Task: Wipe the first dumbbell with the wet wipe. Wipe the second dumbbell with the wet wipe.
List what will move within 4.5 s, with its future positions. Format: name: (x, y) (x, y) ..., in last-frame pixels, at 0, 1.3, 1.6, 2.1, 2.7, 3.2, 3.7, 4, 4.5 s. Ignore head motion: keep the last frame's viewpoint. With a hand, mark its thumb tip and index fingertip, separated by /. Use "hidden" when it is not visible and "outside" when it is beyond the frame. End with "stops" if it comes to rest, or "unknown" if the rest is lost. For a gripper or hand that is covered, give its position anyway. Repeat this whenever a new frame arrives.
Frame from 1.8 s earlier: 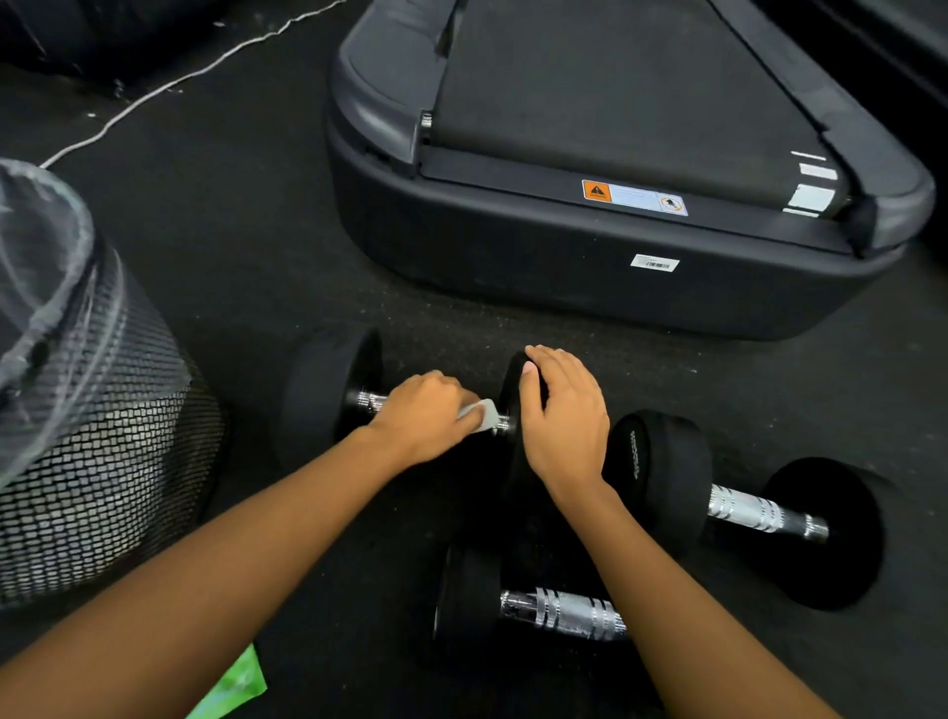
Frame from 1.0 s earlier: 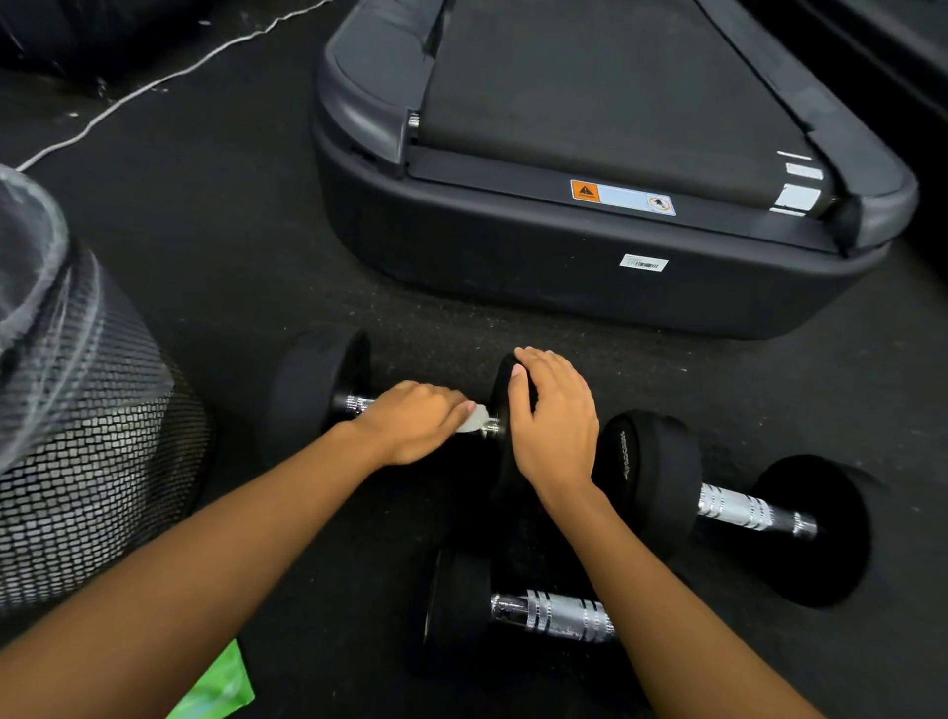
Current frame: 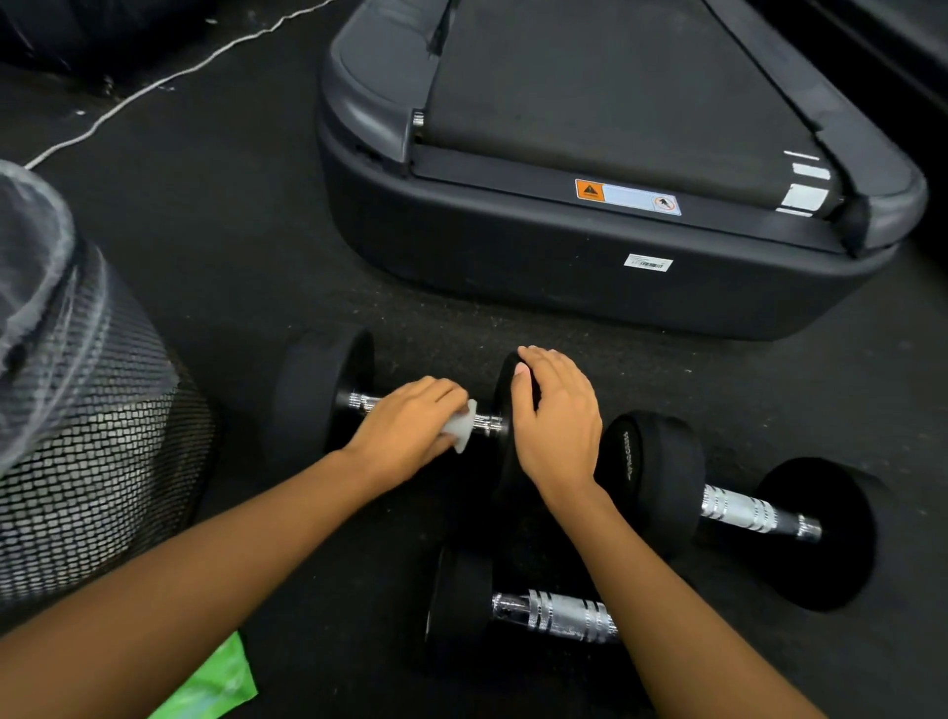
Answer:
white wet wipe: (461, 426) (487, 425) (491, 434) (457, 425) (471, 395) (663, 378) (771, 474) (707, 489) (691, 504)
left hand: (450, 443)/(461, 415) (489, 416)/(492, 409) (488, 430)/(496, 400) (457, 427)/(467, 393) (469, 389)/(481, 380) (670, 390)/(694, 372) (726, 437)/(738, 406) (710, 448)/(707, 408) (705, 448)/(706, 411)
right hand: (522, 368)/(522, 348) (524, 369)/(524, 349) (525, 368)/(524, 349) (521, 370)/(521, 349) (512, 362)/(520, 339) (687, 346)/(663, 379) (794, 447)/(804, 450) (727, 461)/(721, 455) (691, 494)/(678, 468)

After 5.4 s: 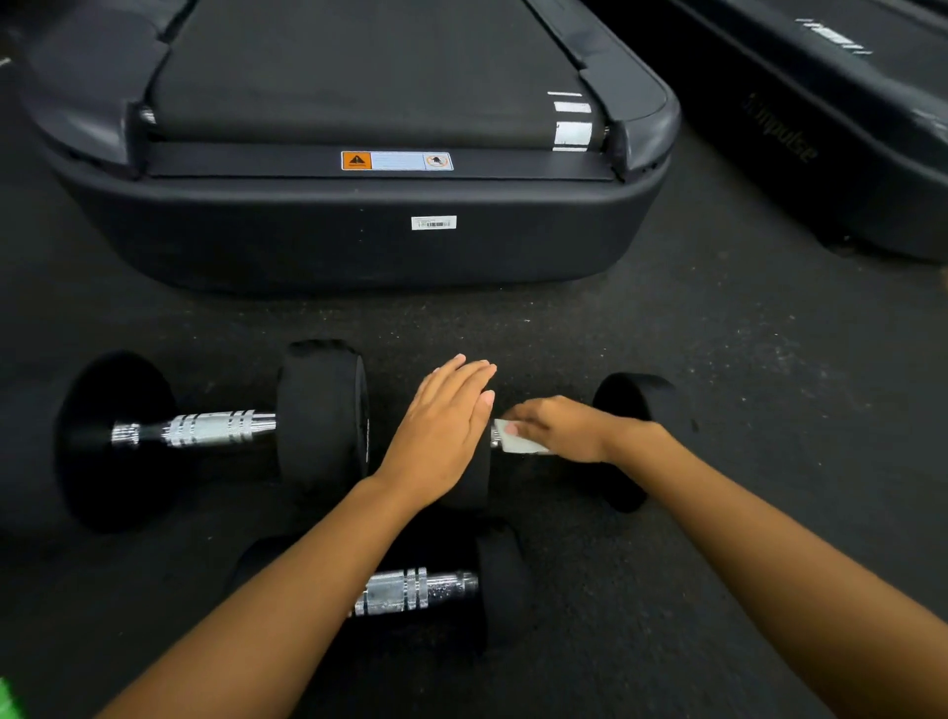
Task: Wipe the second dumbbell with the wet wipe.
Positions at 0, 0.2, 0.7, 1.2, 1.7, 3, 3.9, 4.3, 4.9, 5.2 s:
right hand: (506, 424)/(497, 419) (516, 422)/(504, 419) (507, 413)/(503, 419) (489, 448)/(493, 424) (511, 452)/(512, 429) (521, 420)/(513, 419) (533, 456)/(520, 422) (514, 462)/(505, 431) (538, 419)/(524, 417) (519, 451)/(498, 412)

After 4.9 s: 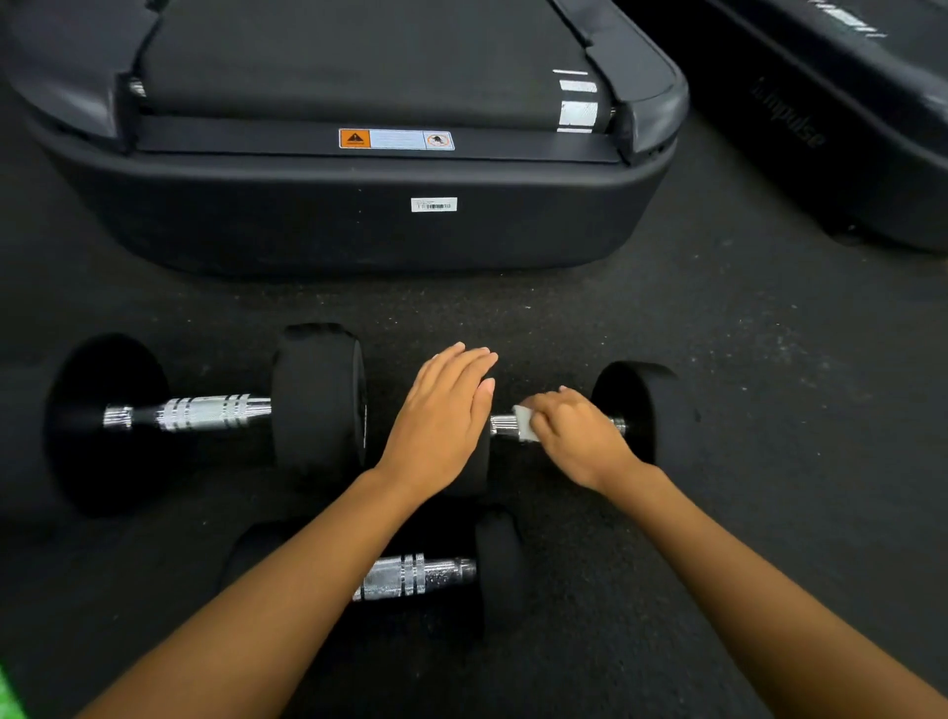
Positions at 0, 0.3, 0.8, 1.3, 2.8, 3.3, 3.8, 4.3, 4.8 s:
white wet wipe: (526, 424) (502, 432) (494, 435) (502, 432) (519, 424) (526, 429) (528, 429) (519, 422) (506, 424)
right hand: (536, 407)/(522, 405) (517, 438)/(496, 400) (502, 433)/(485, 401) (504, 419)/(493, 412) (515, 412)/(509, 422) (519, 437)/(515, 408) (529, 449)/(530, 426) (525, 403)/(522, 409) (506, 404)/(498, 406)

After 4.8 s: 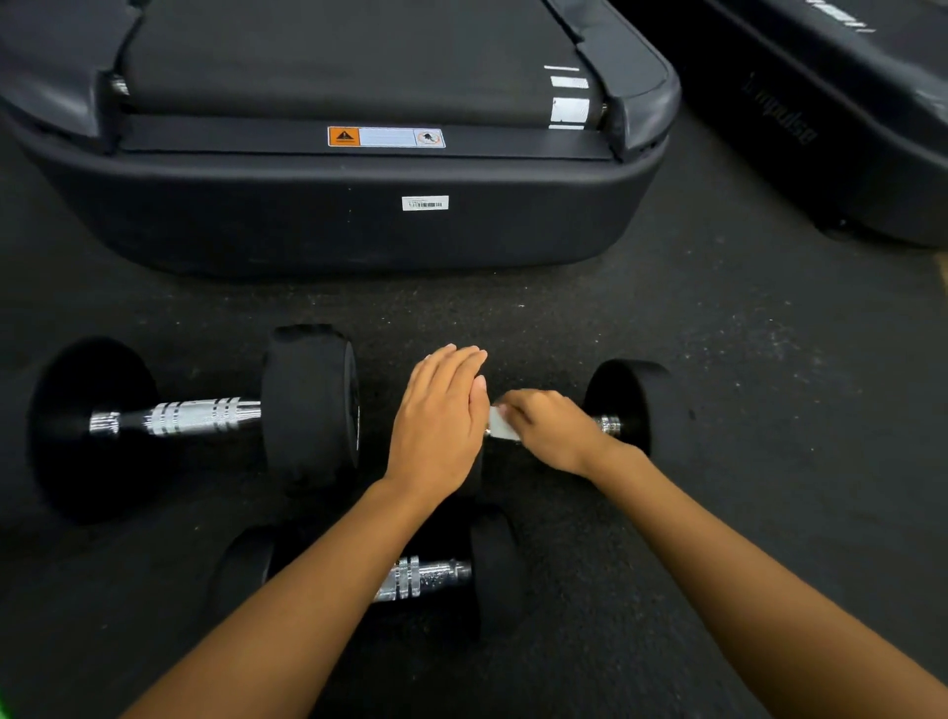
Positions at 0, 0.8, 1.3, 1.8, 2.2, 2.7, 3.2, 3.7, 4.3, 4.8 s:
white wet wipe: (501, 424) (510, 421) (499, 432) (525, 429) (495, 426) (500, 427) (494, 427) (494, 435) (504, 419) (528, 425)
right hand: (500, 404)/(492, 406) (508, 400)/(512, 420) (490, 439)/(493, 425) (525, 441)/(523, 421) (493, 398)/(501, 418) (491, 406)/(491, 422) (482, 402)/(489, 421) (489, 439)/(485, 421) (489, 398)/(494, 421) (503, 396)/(506, 412)

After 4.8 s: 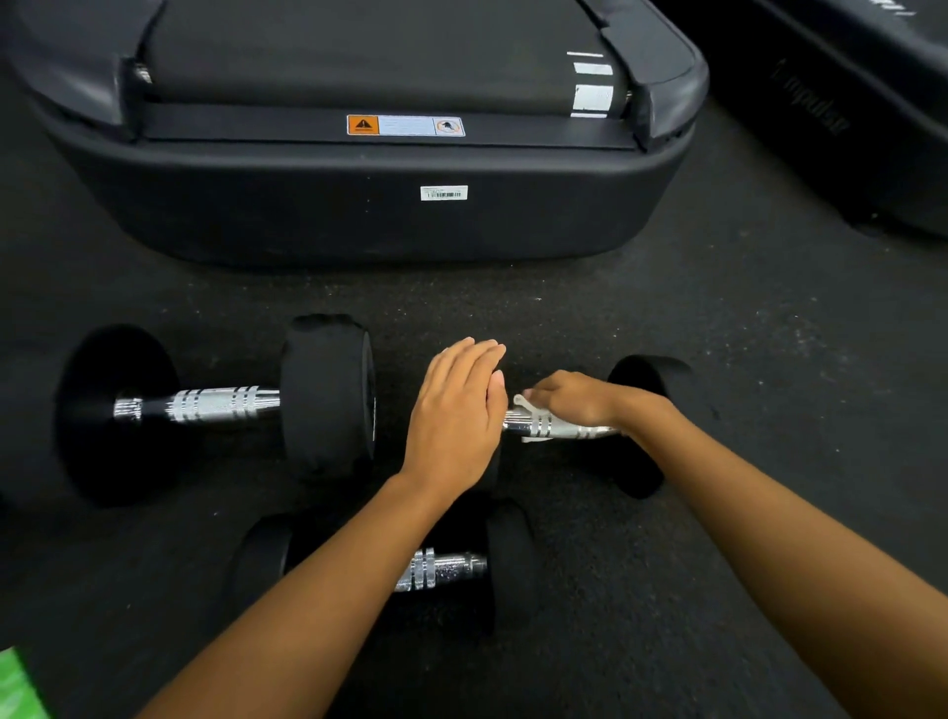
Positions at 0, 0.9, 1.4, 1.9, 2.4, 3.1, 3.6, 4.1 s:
white wet wipe: (545, 420) (538, 423) (591, 427) (599, 427) (592, 421) (620, 422) (624, 422) (625, 428)
left hand: (496, 371)/(496, 347) (502, 371)/(498, 348) (573, 427)/(595, 370) (597, 412)/(599, 390) (596, 397)/(573, 391) (614, 404)/(599, 409) (624, 404)/(606, 409) (619, 430)/(612, 411)
right hand: (520, 390)/(523, 406) (542, 408)/(531, 395) (617, 416)/(602, 369) (662, 367)/(649, 348) (667, 367)/(647, 349) stops

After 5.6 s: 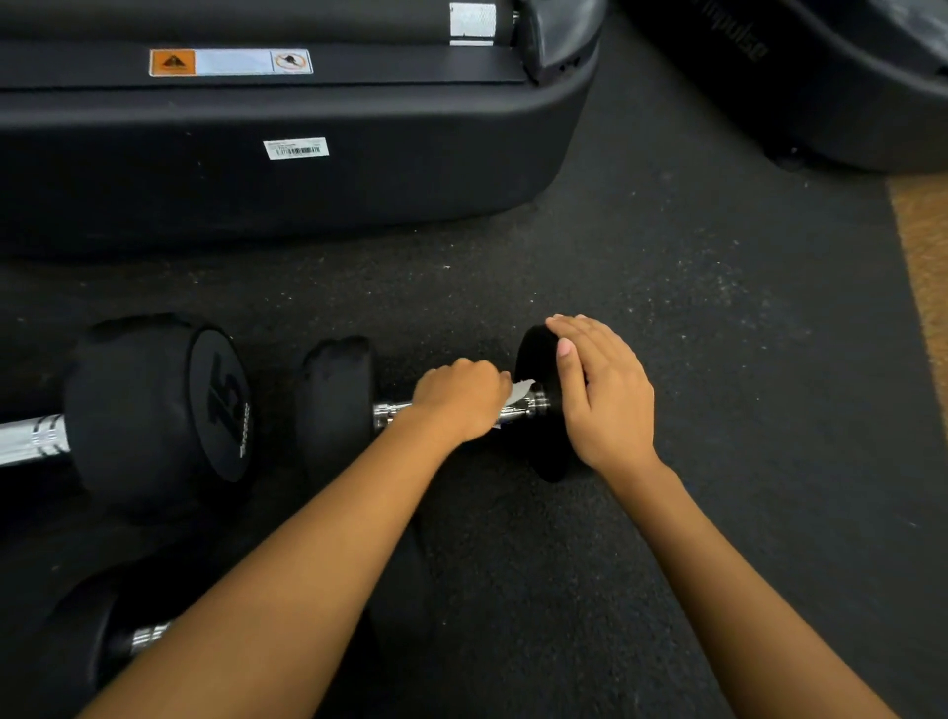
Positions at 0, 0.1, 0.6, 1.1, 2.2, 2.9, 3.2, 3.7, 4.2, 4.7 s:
white wet wipe: (517, 394) (539, 396) (536, 412) (535, 407) (516, 387) (530, 403) (543, 399) (533, 403) (533, 405) (535, 393)
left hand: (507, 372)/(492, 390) (526, 385)/(519, 393) (518, 436)/(521, 400) (515, 432)/(522, 404) (509, 378)/(492, 400) (523, 386)/(516, 381) (533, 386)/(523, 384) (526, 426)/(524, 399) (515, 430)/(526, 407) (532, 367)/(519, 398)

